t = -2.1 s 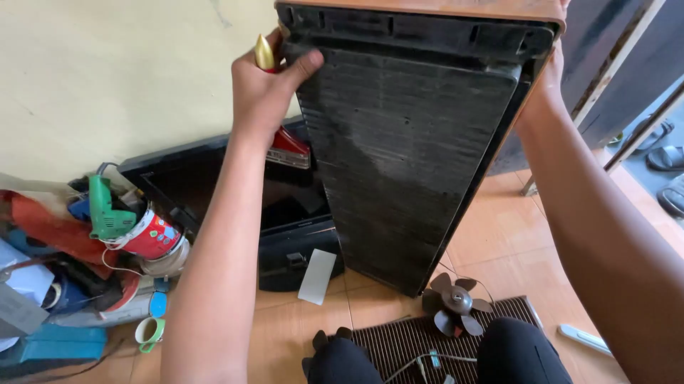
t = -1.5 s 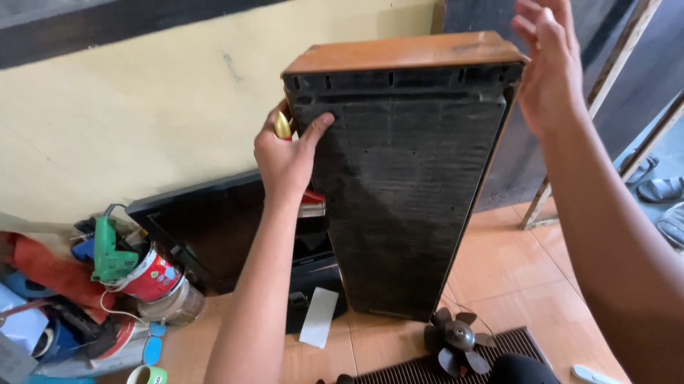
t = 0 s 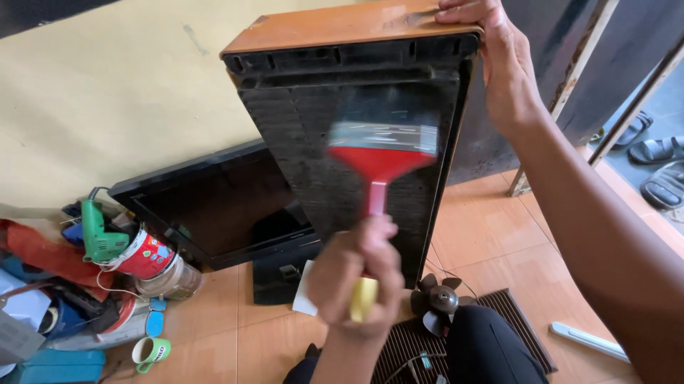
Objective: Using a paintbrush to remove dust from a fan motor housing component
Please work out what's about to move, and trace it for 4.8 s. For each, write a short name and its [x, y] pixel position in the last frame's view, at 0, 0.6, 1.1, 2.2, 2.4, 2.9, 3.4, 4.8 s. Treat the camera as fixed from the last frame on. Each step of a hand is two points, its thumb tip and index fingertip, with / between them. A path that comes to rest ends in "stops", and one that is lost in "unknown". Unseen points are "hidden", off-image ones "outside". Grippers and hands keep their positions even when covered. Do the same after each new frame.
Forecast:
red paintbrush with yellow tip: [379, 171] [400, 154] [376, 145] [419, 157] [299, 142] [292, 141] [290, 147] [388, 101]
black and orange fan housing: [361, 155] [356, 144] [358, 147] [353, 144] [358, 144] [357, 142] [358, 145] [356, 153]
left hand: [373, 231]/[386, 235] [420, 205]/[423, 209] [412, 192]/[418, 207] [428, 211]/[432, 225] [290, 187]/[309, 201] [275, 190]/[286, 217] [286, 196]/[305, 212] [392, 119]/[408, 130]
right hand: [500, 14]/[444, 23] [492, 7]/[434, 13] [456, 19]/[433, 17] [458, 19]/[436, 18] [462, 18]/[438, 17] [465, 17]/[441, 12] [471, 19]/[448, 15] [500, 8]/[432, 20]

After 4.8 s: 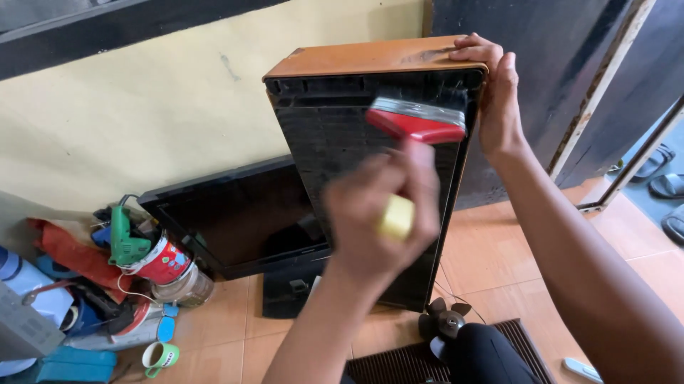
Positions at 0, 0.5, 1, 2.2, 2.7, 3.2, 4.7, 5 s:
red paintbrush with yellow tip: [413, 137] [338, 115] [366, 156] [463, 157] [332, 194] [350, 187] [423, 170] [449, 181]
left hand: [415, 152]/[429, 164] [347, 131]/[349, 184] [364, 210]/[376, 220] [471, 213]/[468, 216] [351, 248]/[344, 244] [346, 234]/[336, 193] [424, 206]/[433, 203] [459, 218]/[464, 224]
right hand: [517, 58]/[454, 62] [538, 53]/[461, 59] [522, 55]/[461, 60] [524, 56]/[457, 64] [488, 70]/[461, 51] [490, 62]/[461, 56] [488, 65]/[461, 60] [484, 66]/[456, 61]

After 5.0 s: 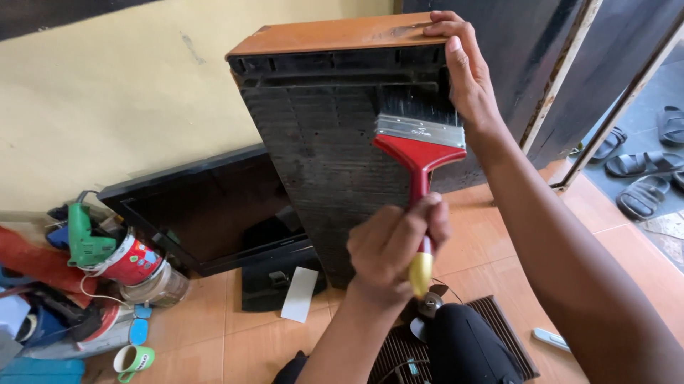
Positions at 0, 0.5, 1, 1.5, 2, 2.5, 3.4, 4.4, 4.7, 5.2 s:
red paintbrush with yellow tip: [420, 162] [350, 148] [338, 153] [278, 158] [311, 162] [251, 156] [308, 168] [275, 147] [253, 143] [360, 161]
left hand: [431, 199]/[437, 205] [338, 179]/[338, 197] [317, 190]/[342, 195] [269, 199]/[299, 213] [318, 210]/[329, 211] [227, 197]/[256, 202] [312, 212]/[317, 220] [261, 188]/[277, 195] [241, 183]/[260, 194] [367, 204]/[373, 211]
right hand: [453, 41]/[425, 37] [461, 37]/[434, 33] [460, 41]/[435, 34] [461, 47]/[442, 35] [463, 44]/[442, 36] [464, 43]/[443, 35] [465, 42]/[444, 34] [470, 39]/[446, 33] [465, 41]/[443, 34] [464, 37]/[439, 33]

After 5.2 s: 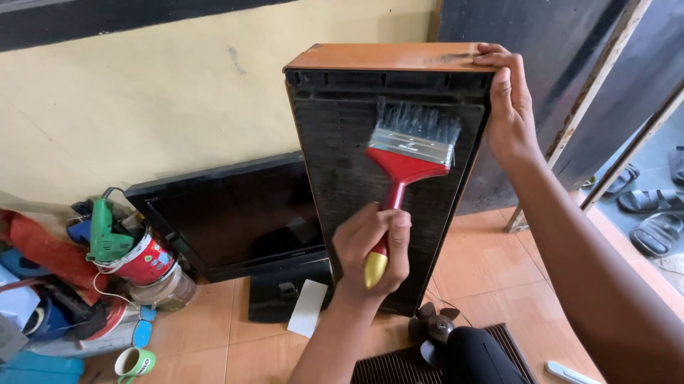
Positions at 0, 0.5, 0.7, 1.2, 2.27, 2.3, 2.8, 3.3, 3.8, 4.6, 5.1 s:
red paintbrush with yellow tip: [402, 175] [258, 167] [339, 216] [389, 177] [375, 178] [366, 174] [371, 180] [304, 167] [347, 186] [410, 194] [445, 202]
left hand: [406, 216]/[410, 223] [235, 198]/[263, 206] [313, 274]/[331, 253] [391, 227]/[404, 227] [365, 212]/[374, 234] [367, 211]/[376, 232] [385, 225]/[385, 242] [309, 205]/[318, 218] [344, 222]/[358, 243] [418, 235]/[428, 256] [460, 266]/[464, 276]

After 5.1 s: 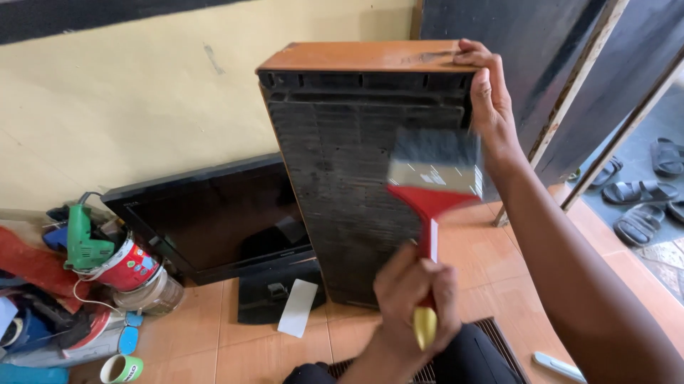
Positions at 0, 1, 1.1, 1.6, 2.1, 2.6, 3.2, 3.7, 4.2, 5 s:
red paintbrush with yellow tip: [431, 208] [307, 181] [304, 183] [299, 178] [368, 213] [273, 193] [256, 165] [286, 168] [269, 197] [285, 182]
black and orange fan housing: [366, 173] [366, 170] [363, 169] [360, 166] [362, 158] [381, 155] [375, 160] [367, 164] stops
left hand: [448, 273]/[452, 283] [314, 221]/[337, 240] [304, 221]/[327, 240] [303, 215]/[304, 240] [383, 296]/[392, 244] [275, 235]/[264, 199] [256, 205]/[249, 170] [288, 210]/[280, 172] [275, 237]/[263, 204] [285, 222]/[277, 191]
right hand: [480, 74]/[457, 65] [477, 78]/[456, 71] [476, 79]/[455, 69] [471, 78]/[456, 69] [469, 75]/[452, 64] [509, 68]/[489, 44] [491, 66]/[487, 26] [472, 71]/[459, 62] stops

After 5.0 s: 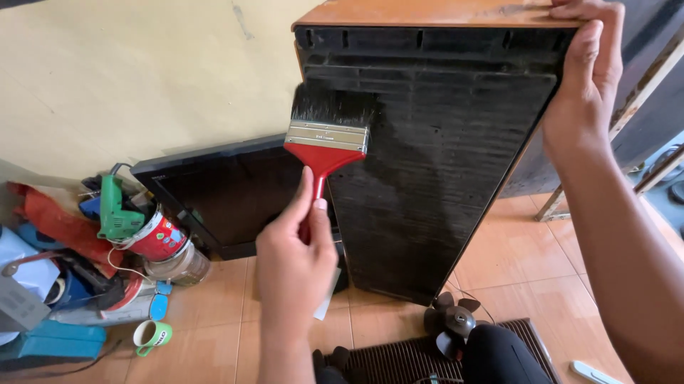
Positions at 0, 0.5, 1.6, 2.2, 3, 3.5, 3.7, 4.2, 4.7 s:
red paintbrush with yellow tip: [322, 165] [365, 178] [451, 192] [437, 211] [466, 192] [438, 201] [384, 200] [442, 208] [441, 201]
left hand: [320, 212]/[312, 175] [359, 231]/[357, 184] [447, 239]/[432, 204] [438, 258]/[423, 212] [467, 242]/[448, 196] [441, 248]/[432, 206] [390, 247]/[374, 208] [438, 255]/[433, 209] [443, 245]/[437, 210]
right hand: [591, 34]/[560, 23] [605, 33]/[566, 23] [589, 25]/[552, 19] [581, 36]/[551, 23] [581, 35]/[549, 28] [587, 39]/[551, 28] [584, 37]/[553, 29] [585, 37]/[552, 30] [585, 36]/[547, 30]

